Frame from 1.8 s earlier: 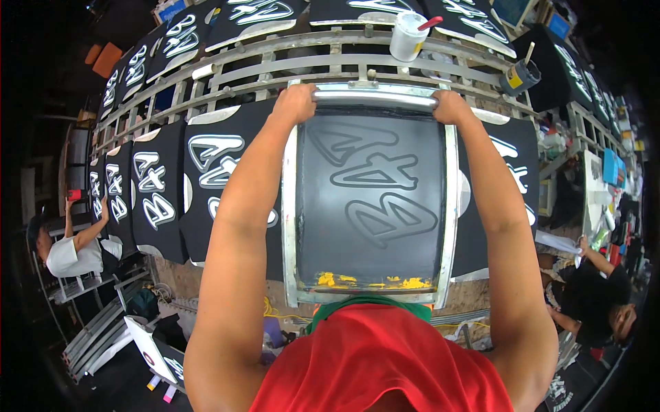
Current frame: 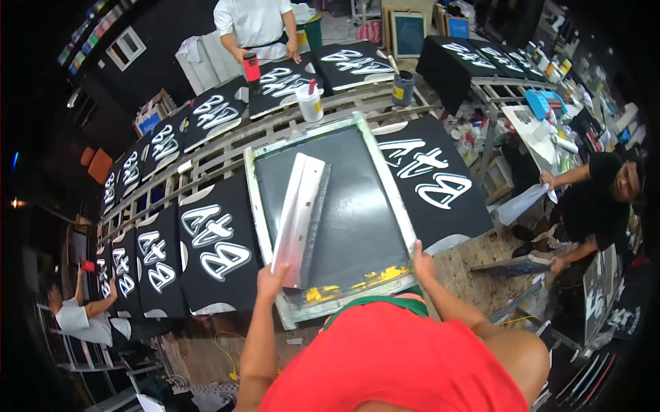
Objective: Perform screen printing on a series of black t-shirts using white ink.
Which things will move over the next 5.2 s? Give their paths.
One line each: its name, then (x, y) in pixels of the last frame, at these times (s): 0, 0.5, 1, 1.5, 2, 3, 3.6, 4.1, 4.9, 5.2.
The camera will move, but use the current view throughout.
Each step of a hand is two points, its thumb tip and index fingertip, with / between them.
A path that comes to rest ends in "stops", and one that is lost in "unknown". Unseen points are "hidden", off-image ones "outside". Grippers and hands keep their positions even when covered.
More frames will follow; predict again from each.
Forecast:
metal-framed printing screen: (330, 214) (418, 193) (424, 186) (412, 189) stops
aluminum squeegee: (303, 220) (395, 191) (407, 180) (406, 183) (430, 177) (286, 174) (241, 168) (243, 171) stops
left hand: (286, 261)/(283, 261) (386, 228)/(375, 230) (400, 219)/(387, 222) (403, 218)/(388, 222) (399, 193)/(397, 181) (284, 176)/(281, 178) (240, 166)/(240, 173) (241, 166)/(240, 177) (250, 166)/(250, 181) (239, 177)/(242, 191)
right hand: (416, 238)/(415, 255) (486, 209)/(483, 224) (493, 199)/(492, 208) (487, 203)/(484, 208) (472, 160)/(461, 143) (479, 154)/(478, 143) (502, 176)/(506, 169) (504, 179)/(508, 173) (500, 169)/(503, 163) (457, 122)/(462, 112)

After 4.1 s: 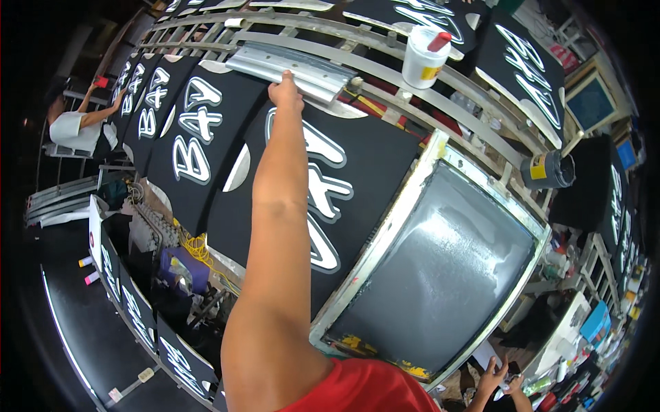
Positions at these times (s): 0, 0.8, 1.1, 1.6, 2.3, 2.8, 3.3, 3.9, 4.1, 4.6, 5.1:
gray ink tub with yellow label: (547, 170) (547, 170) (547, 170) (550, 169) (540, 307) (555, 368) (565, 382) (528, 309) (526, 307) (525, 324) (527, 312)
ink spatula with pale handle: (570, 145) (570, 145) (570, 145) (570, 145) (512, 282) (528, 273) (503, 269) (472, 257) (485, 216) (495, 195) (465, 177)
left hand: (287, 67)/(282, 77) (298, 75)/(286, 91) (276, 79)/(269, 96) (360, 130)/(352, 124) (493, 406)/(514, 391) outside (506, 383)/(508, 360) (452, 300)/(455, 296) (469, 268)/(467, 256) (499, 212)/(508, 207) (462, 198)/(470, 188)
right hand: (495, 356)/(506, 353) (506, 345)/(515, 341) (542, 272)/(558, 269) (531, 170)/(551, 168) (513, 291)/(561, 275) (543, 319)/(594, 329) (560, 328)/(594, 358) (504, 298)/(541, 297) (502, 299)/(534, 300) (503, 317)/(528, 321) (502, 307)/(532, 306)

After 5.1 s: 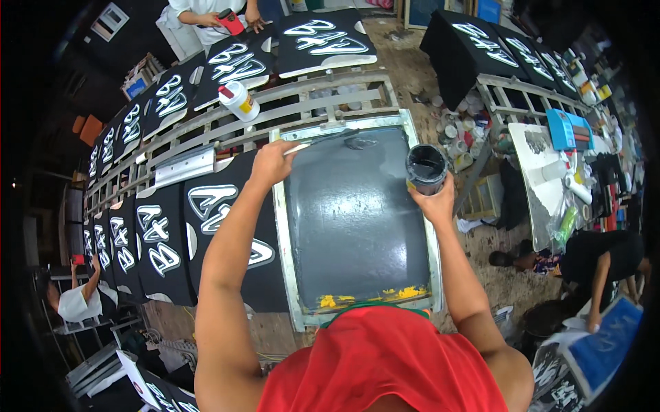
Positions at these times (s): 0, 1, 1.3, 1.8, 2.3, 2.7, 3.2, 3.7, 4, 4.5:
gray ink tub with yellow label: (426, 170) (416, 123) (429, 124) (421, 137) (418, 152) (424, 159) (410, 157) (407, 163) (402, 151) (404, 129)
ink spatula with pale handle: (320, 141) (385, 124) (386, 148) (378, 164) (309, 134) (318, 151) (301, 147) (276, 144) (356, 154) (376, 159)
left hand: (295, 151)/(298, 142) (345, 157)/(338, 145) (357, 161)/(360, 159) (338, 178)/(344, 177) (279, 145)/(278, 139) (285, 157)/(286, 151) (273, 160)/(275, 153) (246, 159)/(247, 151) (294, 164)/(301, 149) (350, 171)/(347, 165)
right hand: (412, 187)/(444, 166) (409, 126)/(446, 97) (417, 124)/(463, 103) (411, 150)/(445, 126) (403, 169)/(434, 150) (409, 174)/(442, 158) (397, 174)/(427, 152) (401, 179)/(426, 150) (394, 157)/(421, 128) (402, 130)/(436, 109)

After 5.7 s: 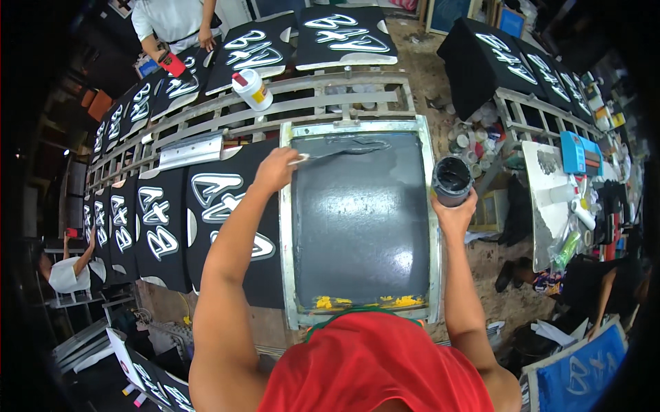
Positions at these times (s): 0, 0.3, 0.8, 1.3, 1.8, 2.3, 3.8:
gray ink tub with yellow label: (452, 181) (446, 191) (451, 194) (457, 198) (450, 196) (395, 169) (393, 80)
ink spatula with pale handle: (325, 157) (326, 168) (309, 182) (389, 181) (307, 193) (338, 165) (380, 50)
left hand: (294, 166)/(299, 157) (303, 191)/(311, 176) (312, 218)/(310, 198) (383, 205)/(381, 192) (309, 222)/(307, 206) (295, 166)/(307, 156) (186, 158)/(188, 166)
right hand: (433, 195)/(468, 184) (428, 204)/(463, 191) (431, 206)/(467, 195) (435, 210)/(471, 199) (428, 207)/(463, 193) (390, 189)/(415, 159) (384, 94)/(407, 85)

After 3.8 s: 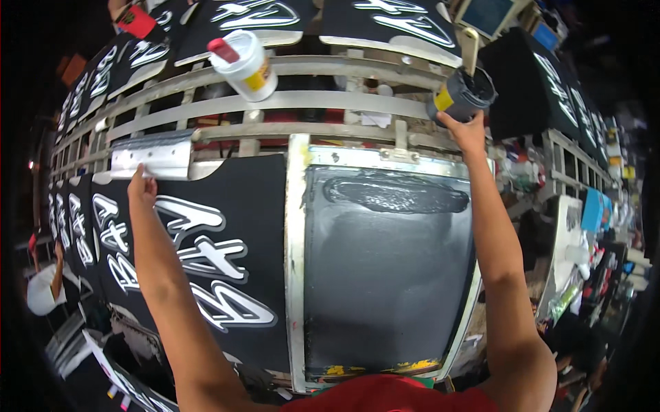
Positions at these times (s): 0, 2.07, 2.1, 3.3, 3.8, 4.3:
aluminum squeegee: (153, 157) (416, 223) (414, 217) (393, 340) (405, 257) (408, 280)
ink spatula with pale handle: (470, 54) (527, 127) stops
left hand: (145, 157)/(148, 167) (327, 208)/(342, 191) (326, 202)/(342, 182) (309, 330)/(325, 314) (311, 251)/(324, 232) (307, 270)/(319, 253)
right hand: (442, 110)/(470, 103) (468, 220)/(465, 198) (467, 216)/(464, 195) (453, 323)/(452, 310) (464, 248)/(460, 230) (471, 267)/(466, 251)

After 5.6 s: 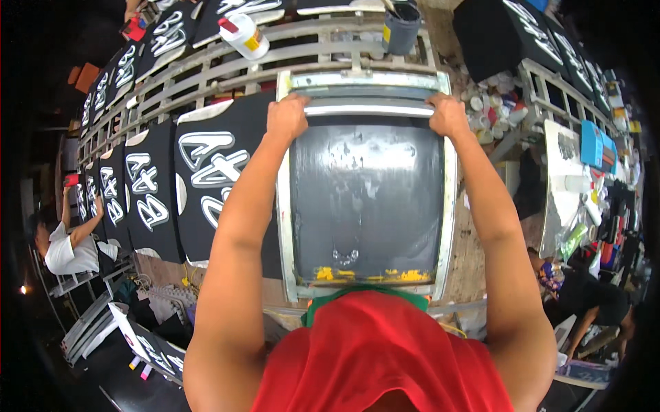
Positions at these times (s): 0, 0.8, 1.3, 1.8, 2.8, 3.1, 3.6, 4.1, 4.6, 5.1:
aluminum squeegee: (368, 108) (368, 100) (364, 273) (369, 258) (368, 241) (371, 141) (366, 86) (365, 85) (365, 88) (367, 208)
left hand: (295, 115)/(304, 102) (296, 109)/(304, 96) (300, 271)/(305, 257) (312, 257)/(304, 242) (314, 232)/(299, 217) (293, 140)/(281, 118) (292, 90)/(292, 73) (298, 94)/(306, 74) (298, 92)/(306, 79) (297, 215)/(304, 200)
right hand: (437, 112)/(430, 103) (434, 106)/(426, 95) (432, 270)/(425, 255) (427, 255)/(433, 239) (422, 233)/(443, 208) (442, 147)/(457, 122) (428, 93)/(439, 79) (427, 93)/(427, 74) (430, 94)/(425, 84) (436, 211)/(431, 196)

